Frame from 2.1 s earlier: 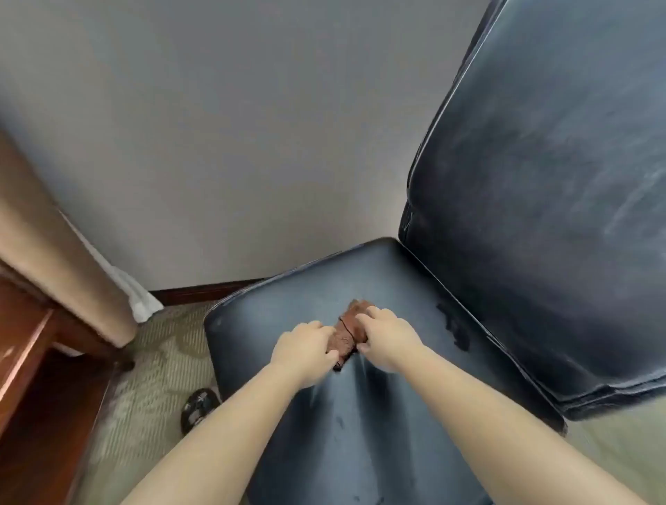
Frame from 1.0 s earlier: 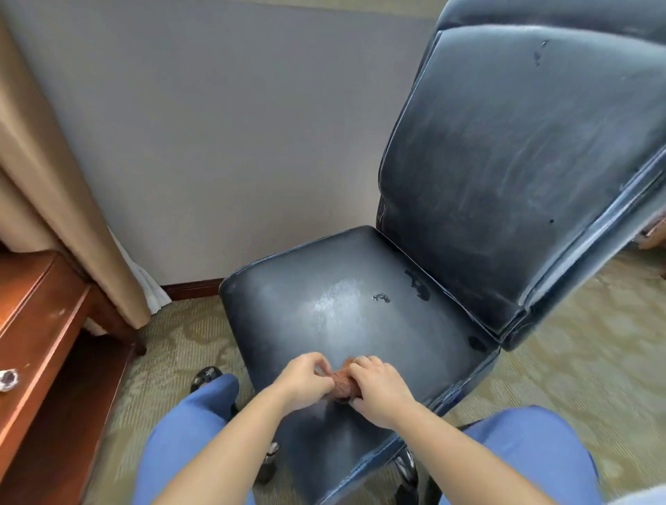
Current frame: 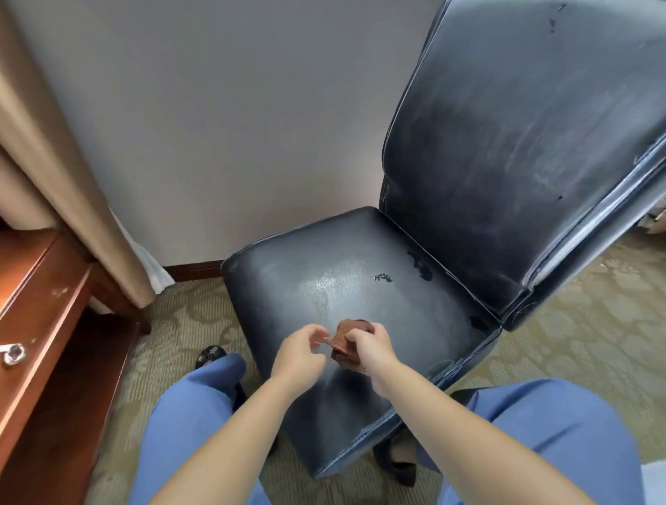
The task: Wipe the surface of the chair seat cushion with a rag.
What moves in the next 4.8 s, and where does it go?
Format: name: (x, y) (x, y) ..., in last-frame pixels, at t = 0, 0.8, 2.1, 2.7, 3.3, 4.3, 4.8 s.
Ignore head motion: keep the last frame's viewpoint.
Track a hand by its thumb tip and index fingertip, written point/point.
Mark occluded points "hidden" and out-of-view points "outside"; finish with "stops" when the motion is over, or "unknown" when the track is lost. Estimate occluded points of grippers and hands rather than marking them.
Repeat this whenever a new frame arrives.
small brown rag: (349, 343) (348, 389) (343, 453) (321, 486) hidden (355, 435) (362, 436)
left hand: (317, 356)/(330, 334) (314, 386)/(320, 349) (317, 424)/(317, 349) (322, 423)/(319, 349) (333, 427)/(326, 353) (334, 427)/(327, 353) (341, 435)/(324, 350)
right hand: (348, 336)/(351, 326) (352, 395)/(347, 383) (358, 449)/(348, 451) (325, 461)/(326, 467) outside (362, 443)/(358, 430) (358, 432)/(364, 426)

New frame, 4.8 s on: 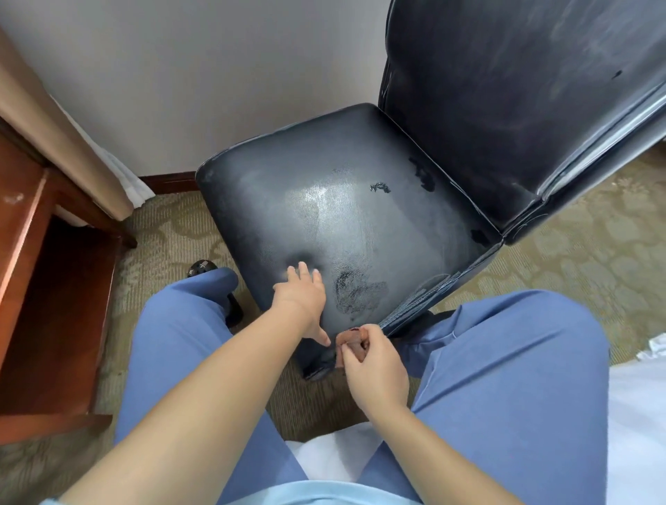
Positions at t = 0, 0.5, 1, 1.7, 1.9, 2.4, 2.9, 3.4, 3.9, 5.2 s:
small brown rag: (350, 345) (362, 344) (348, 354) (367, 341) (354, 351) (370, 341) (370, 338) (367, 341) (374, 336) (360, 345)
left hand: (329, 343)/(313, 263) (323, 345)/(308, 261) (335, 345)/(307, 262) (335, 344)/(308, 261) (335, 344)/(308, 262) (335, 345)/(307, 263) (344, 361)/(348, 284) (327, 349)/(345, 282) (314, 339)/(337, 279) (305, 326)/(333, 276)
right hand: (346, 341)/(352, 335) (365, 330)/(375, 334) (349, 338)/(359, 338) (370, 331)/(377, 336) (363, 340)/(364, 339) (375, 330)/(380, 331) (377, 327)/(385, 327) (373, 330)/(375, 329) (384, 322)/(389, 323) (360, 339)/(365, 338)

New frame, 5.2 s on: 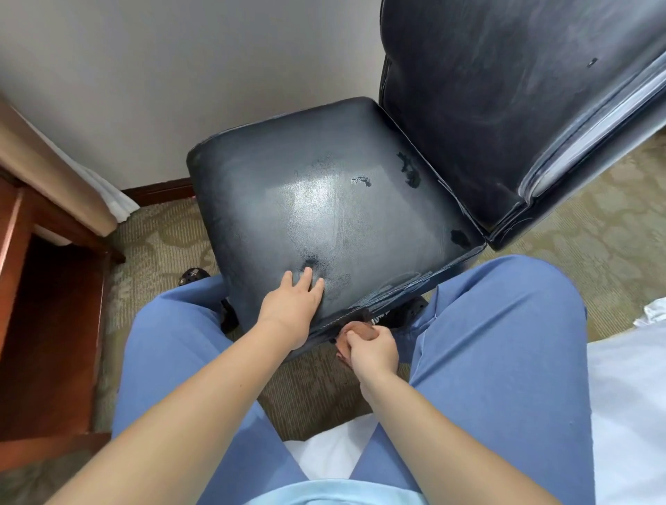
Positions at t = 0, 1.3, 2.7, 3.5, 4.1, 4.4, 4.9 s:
small brown rag: (353, 337) (341, 327) (349, 331) (357, 316) (383, 301) (372, 308) (390, 298)
left hand: (295, 323)/(319, 271) (296, 318)/(314, 285) (317, 327)/(317, 286) (321, 319)/(344, 261) (316, 321)/(342, 258) (314, 317)/(341, 256) (306, 313)/(336, 254)
right hand: (352, 331)/(357, 330) (336, 322)/(346, 311) (354, 317)/(361, 315) (354, 299)/(366, 303) (390, 291)/(406, 294) (381, 299)/(393, 300) (394, 289)/(410, 295)

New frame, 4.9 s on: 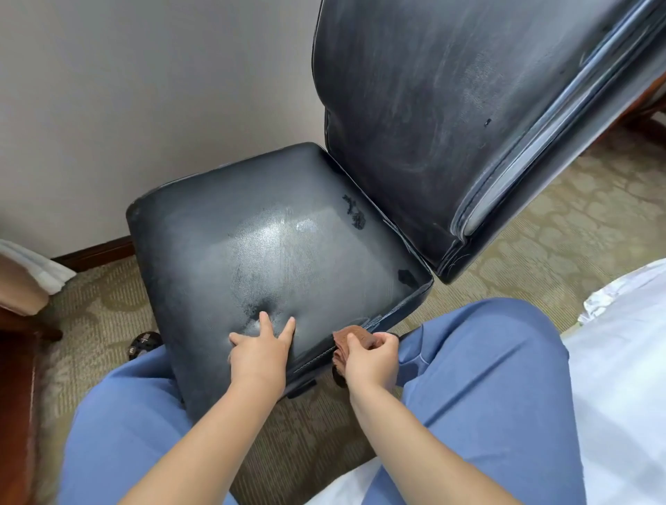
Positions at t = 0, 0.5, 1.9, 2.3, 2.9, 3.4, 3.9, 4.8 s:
small brown rag: (349, 344) (351, 342) (365, 329) (345, 341) (354, 332) (331, 355) (333, 352) (369, 329)
left hand: (264, 376)/(289, 306) (259, 374)/(287, 307) (253, 370)/(286, 308) stops
right hand: (352, 333)/(368, 338) (353, 333)/(369, 340) (357, 321)/(376, 321) (338, 328)/(358, 330) (347, 323)/(368, 325) (328, 344)/(343, 350) (328, 338)/(347, 345) (363, 321)/(379, 324)

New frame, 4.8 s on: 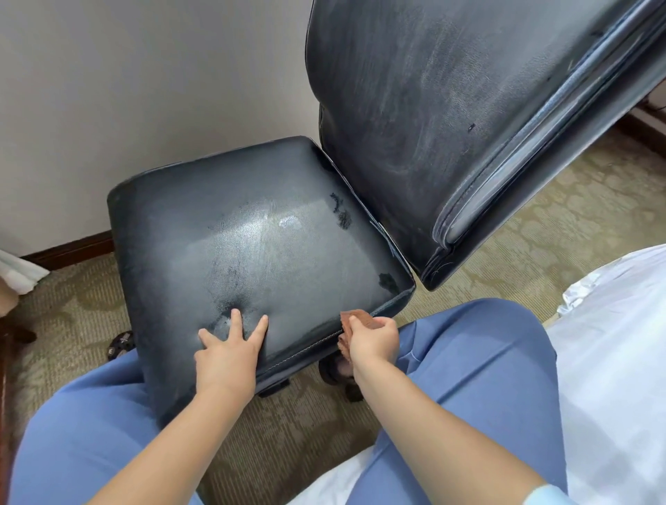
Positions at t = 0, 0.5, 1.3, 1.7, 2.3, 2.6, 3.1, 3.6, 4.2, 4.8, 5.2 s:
small brown rag: (354, 325) (348, 329) (354, 328) (367, 315) (366, 317) (389, 298) (389, 297) (395, 288) (397, 276) (397, 279) (419, 255)
left hand: (231, 369)/(264, 308) (273, 369)/(307, 309) (287, 367)/(313, 305) (319, 339)/(329, 294) (334, 344)/(360, 283) (337, 344)/(364, 278) (341, 342)/(367, 275) (348, 336)/(368, 271) (358, 330)/(372, 263) (363, 326)/(373, 259) (363, 326)/(372, 261)
right hand: (348, 317)/(364, 320) (347, 321)/(362, 318) (348, 322)/(360, 320) (362, 308)/(378, 306) (367, 311)/(379, 313) (382, 293)/(398, 293) (389, 294)/(405, 291) (396, 286)/(408, 284) (399, 275)/(409, 271) (397, 277)/(406, 278) (414, 255)/(417, 252)

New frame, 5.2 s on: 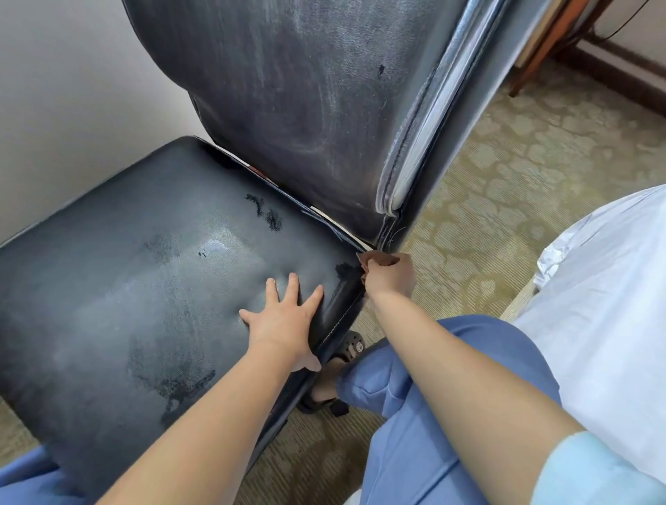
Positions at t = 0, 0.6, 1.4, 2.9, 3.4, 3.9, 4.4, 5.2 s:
small brown rag: (375, 261) (364, 284) (352, 299) (363, 269) (362, 258) (356, 253) (354, 245) (365, 253)
left hand: (319, 367)/(320, 283) (319, 368)/(320, 283) (319, 368)/(319, 284) (337, 276)/(342, 246) (338, 275)/(344, 248) (336, 280)/(338, 263) (336, 280)/(337, 262) (335, 279)/(331, 258)
right hand: (369, 263)/(373, 257) (368, 286)/(388, 276) (354, 301)/(363, 294) (369, 274)/(369, 253) (370, 259)/(370, 239) (364, 264)/(363, 242) (362, 246)/(366, 229) (374, 253)/(379, 240)

